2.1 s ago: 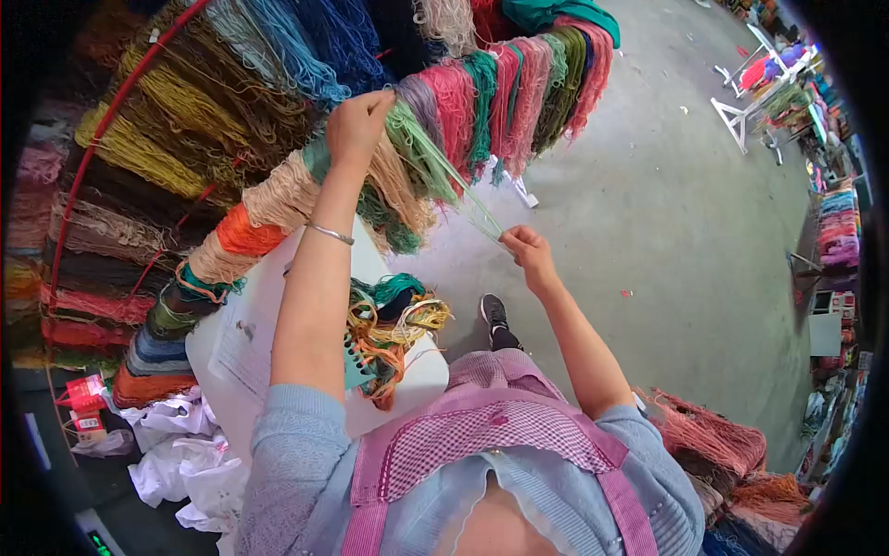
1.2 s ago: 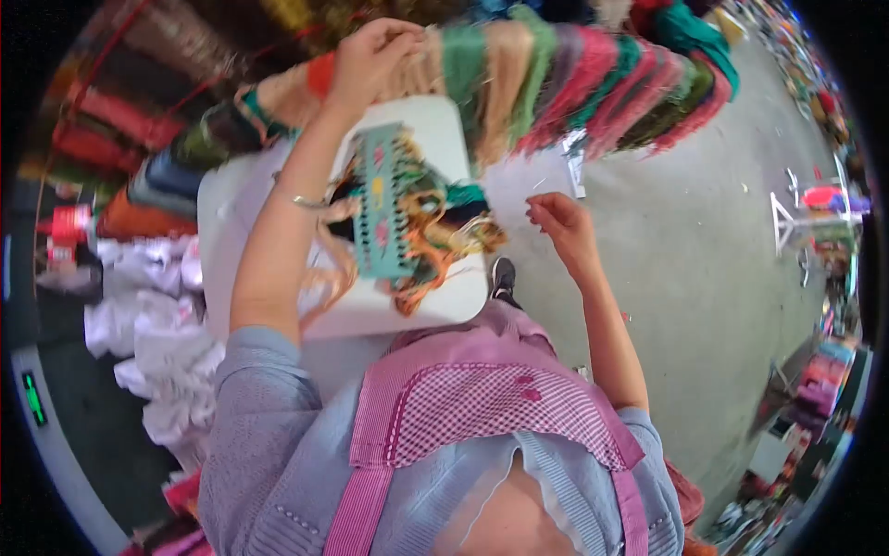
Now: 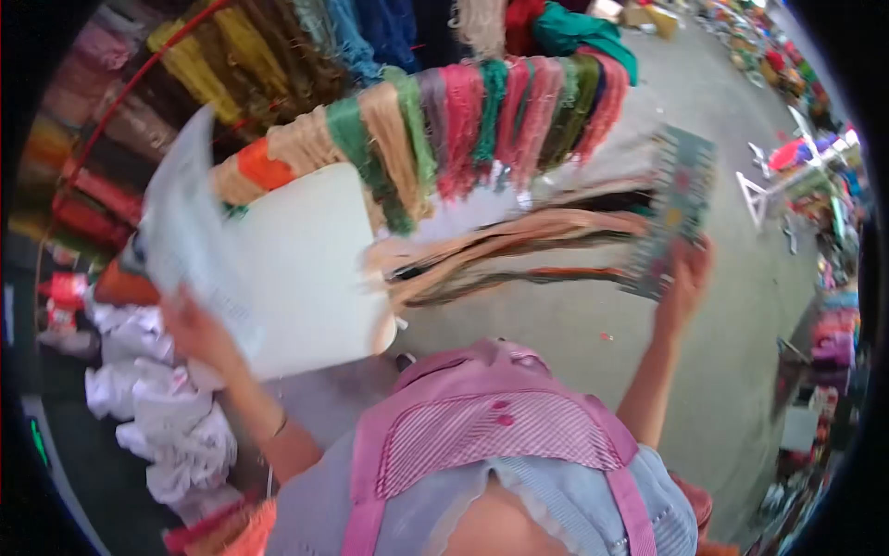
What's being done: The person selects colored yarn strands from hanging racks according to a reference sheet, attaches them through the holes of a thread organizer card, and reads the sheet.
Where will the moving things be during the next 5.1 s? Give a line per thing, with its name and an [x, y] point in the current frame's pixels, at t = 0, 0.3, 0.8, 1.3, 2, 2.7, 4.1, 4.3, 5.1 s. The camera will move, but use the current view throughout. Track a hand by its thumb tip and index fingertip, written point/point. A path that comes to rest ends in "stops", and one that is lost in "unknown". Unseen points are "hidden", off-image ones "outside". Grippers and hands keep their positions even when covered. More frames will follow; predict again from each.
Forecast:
printed reference sheet: [192, 236] [520, 133] [693, 180] [734, 154] [761, 119] [766, 129] [780, 95] [782, 97] [786, 102]
teal thread organizer card with yarn: [672, 211] [699, 276] [684, 293] [730, 236] [762, 174] [770, 159] [780, 110] stops
left hand: [190, 292]/[176, 289] [439, 130]/[440, 126] [657, 135]/[655, 135] [716, 121]/[712, 121] [752, 105]/[751, 106] [783, 62]/[784, 63] [782, 54]/[783, 55] [775, 60]/[776, 60] [746, 80]/[744, 80]
right hand: [681, 247]/[695, 233] [713, 279]/[713, 272] [727, 250]/[706, 245] [749, 198]/[745, 200] [770, 151]/[767, 154] [777, 144]/[776, 146] [785, 103]/[785, 104] stops

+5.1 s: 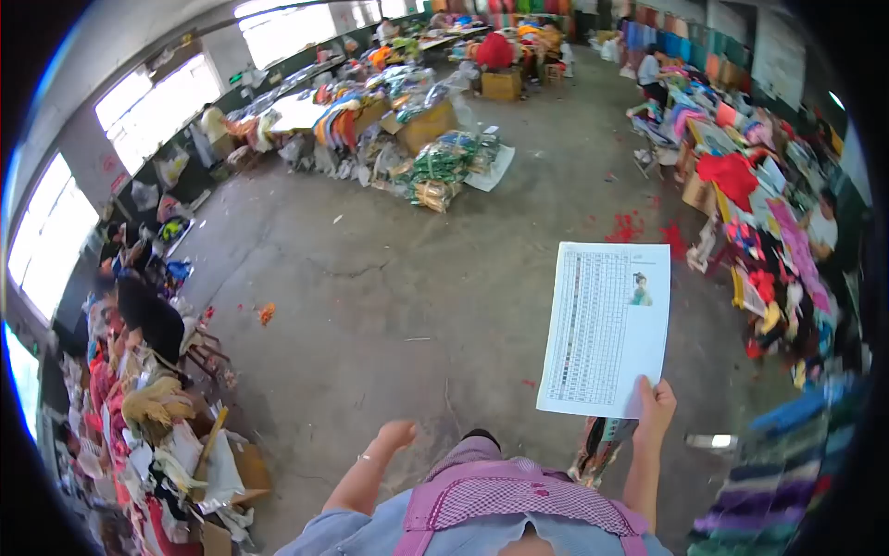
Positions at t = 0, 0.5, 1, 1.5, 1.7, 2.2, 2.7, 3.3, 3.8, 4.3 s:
printed reference sheet: [607, 329] [628, 188] [611, 143] [597, 104] [603, 98] [598, 73] [601, 67] [593, 54] [600, 51] [595, 44]
teal thread organizer card with yarn: [611, 430] [645, 246] [627, 168] [610, 115] [611, 110] [607, 83] [607, 76] [601, 62] [603, 56] [602, 49]
left hand: [414, 431]/[412, 433] [449, 331]/[449, 334] [511, 222]/[507, 225] [500, 191]/[498, 193] [532, 129]/[531, 132] [538, 142]/[536, 145] [555, 98]/[554, 100] [553, 112]/[552, 113] [568, 72]/[567, 74] [570, 70]/[570, 71]
right hand: [647, 381]/[645, 381] [658, 211]/[656, 213] [635, 148]/[634, 151] [615, 102]/[615, 104] [617, 99]/[616, 102] [610, 74]/[610, 76] [611, 69]/[611, 71] [605, 56]/[604, 57] [607, 52]/[606, 53] [603, 45]/[603, 46]

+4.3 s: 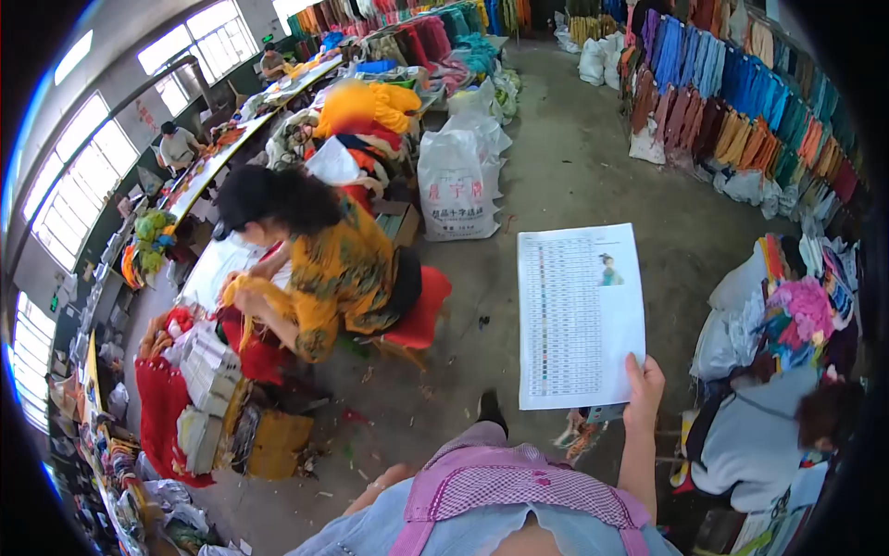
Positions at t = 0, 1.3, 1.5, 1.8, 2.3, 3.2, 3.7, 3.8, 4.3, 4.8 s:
printed reference sheet: [579, 317] [581, 85] [589, 75] [597, 68] [579, 56] [561, 34] [576, 26] [583, 26] [608, 34] [643, 46]
teal thread organizer card with yarn: [604, 414] [601, 134] [604, 117] [600, 104] [601, 73] [598, 47] [594, 41] [595, 41] [613, 45] [646, 56]
left hand: [409, 473]/[413, 469] [562, 97]/[570, 105] [575, 86]/[578, 91] [582, 75]/[583, 79] [567, 57]/[568, 59] [557, 35]/[558, 36] [579, 29]/[581, 32] [585, 29]/[588, 31] [606, 35]/[608, 38] [638, 46]/[641, 48]
right hand: [633, 357]/[628, 355] [604, 94]/[603, 98] [608, 83]/[607, 87] [612, 75]/[613, 79] [598, 54]/[598, 55] [597, 35]/[598, 35] [593, 29]/[595, 30] [593, 29]/[595, 30] [619, 35]/[619, 36] [646, 44]/[648, 45]

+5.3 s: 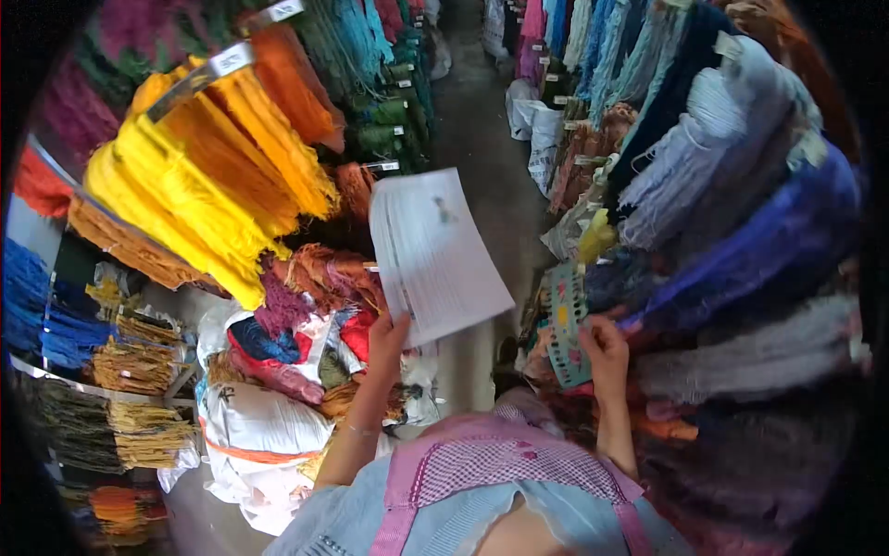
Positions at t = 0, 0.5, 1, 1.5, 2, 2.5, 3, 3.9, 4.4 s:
printed reference sheet: [435, 257] [393, 154] [348, 140] [358, 138] stops
teal thread organizer card with yarn: [565, 324] [501, 135] [397, 63] [370, 134] stops
thin sage green yarn bundle: hidden hidden hidden hidden hidden hidden outside [414, 40] [414, 64]
left hand: [404, 315]/[410, 313] [402, 205]/[401, 207] [375, 175]/[377, 175] [385, 158]/[385, 162] [392, 172]/[391, 171] [415, 174]/[413, 174] [429, 156]/[427, 156] [427, 48]/[419, 51] [413, 51]/[407, 53]
right hand: [583, 334]/[585, 321] [519, 115]/[518, 106] [417, 41]/[412, 39] [373, 99]/[367, 104] [367, 95]/[358, 94] [323, 6]/[321, 9] outside [410, 24]/[411, 29] [417, 56]/[419, 61]

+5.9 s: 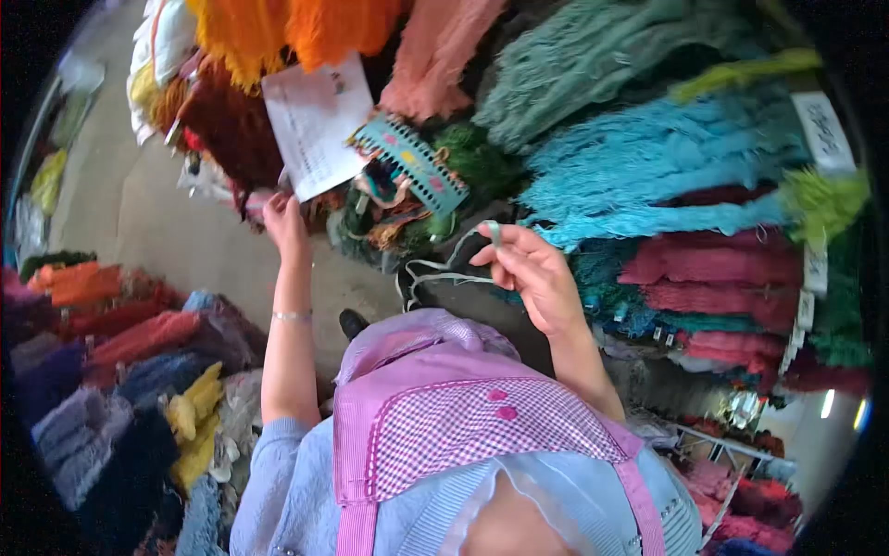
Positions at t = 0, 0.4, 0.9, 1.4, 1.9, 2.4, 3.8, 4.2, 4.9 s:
thin sage green yarn bundle: [451, 267] [513, 282] [543, 329] [590, 376] [615, 356] [613, 152] hidden hidden hidden
thicker sage green yarn bundle: hidden hidden hidden hidden [178, 280] [74, 380] [493, 280] [499, 275] [463, 286]
left hand: [293, 195]/[286, 192] [493, 87]/[498, 75] [683, 15]/[664, 8] unknown
right hand: [506, 250]/[485, 232] [559, 277]/[545, 276] [593, 321]/[585, 318] [643, 346]/[640, 332] unknown

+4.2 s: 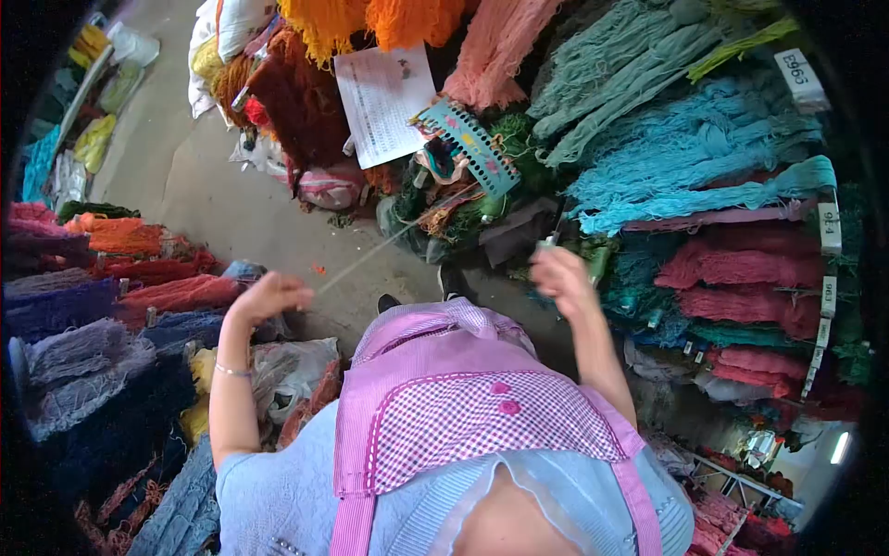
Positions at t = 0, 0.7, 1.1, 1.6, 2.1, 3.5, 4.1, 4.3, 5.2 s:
thicker sage green yarn bundle: [546, 250] [507, 274] [495, 268] [454, 249] [356, 249] [458, 215] [465, 210] [463, 213] [474, 206]
left hand: [308, 294]/[301, 306] [360, 291]/[360, 288] [429, 268]/[427, 278] [413, 217]/[473, 180] [321, 236]/[367, 208] [433, 205]/[460, 196] [451, 212]/[465, 205] [440, 206]/[455, 210] [455, 215]/[466, 209]
right hand: [548, 253]/[542, 255] [586, 355]/[583, 363] [558, 350]/[551, 351] [468, 292]/[457, 303] [385, 254]/[375, 259] [499, 206]/[483, 211] [480, 231]/[477, 219] [477, 232]/[471, 218] [476, 237]/[471, 226]

